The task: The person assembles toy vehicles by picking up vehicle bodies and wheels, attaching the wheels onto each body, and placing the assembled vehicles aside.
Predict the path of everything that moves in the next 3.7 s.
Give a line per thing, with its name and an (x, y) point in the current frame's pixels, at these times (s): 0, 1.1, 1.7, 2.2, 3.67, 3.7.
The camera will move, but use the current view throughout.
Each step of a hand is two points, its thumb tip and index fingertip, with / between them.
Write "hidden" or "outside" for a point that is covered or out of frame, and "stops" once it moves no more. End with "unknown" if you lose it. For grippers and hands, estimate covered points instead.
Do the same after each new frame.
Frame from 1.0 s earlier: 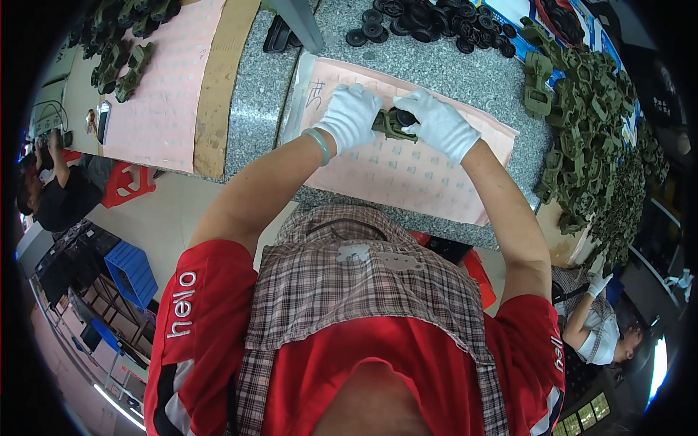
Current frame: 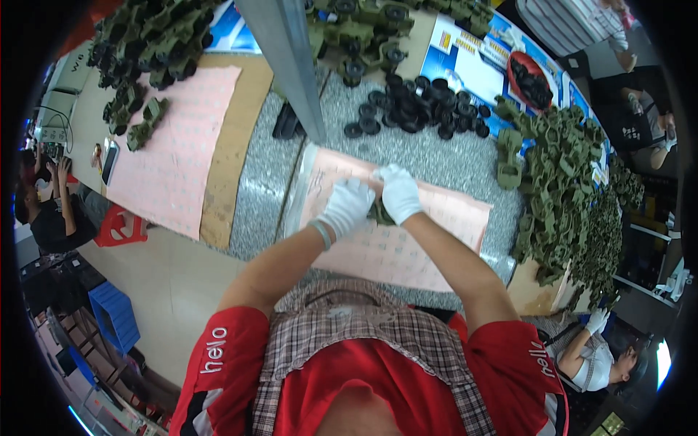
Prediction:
green toy vehicle with black wheels: (380, 209) (377, 210) (253, 79) (244, 46) stops
left hand: (366, 209)/(362, 195) (370, 209)/(364, 195) (265, 91)/(262, 95) (268, 254)/(268, 251) (274, 350)/(277, 354) (273, 348)/(276, 352)
right hand: (384, 180)/(378, 175) (389, 175)/(385, 171) (432, 267)/(430, 262) (419, 331)/(417, 328) (439, 360)/(439, 355) (439, 358)/(439, 353)

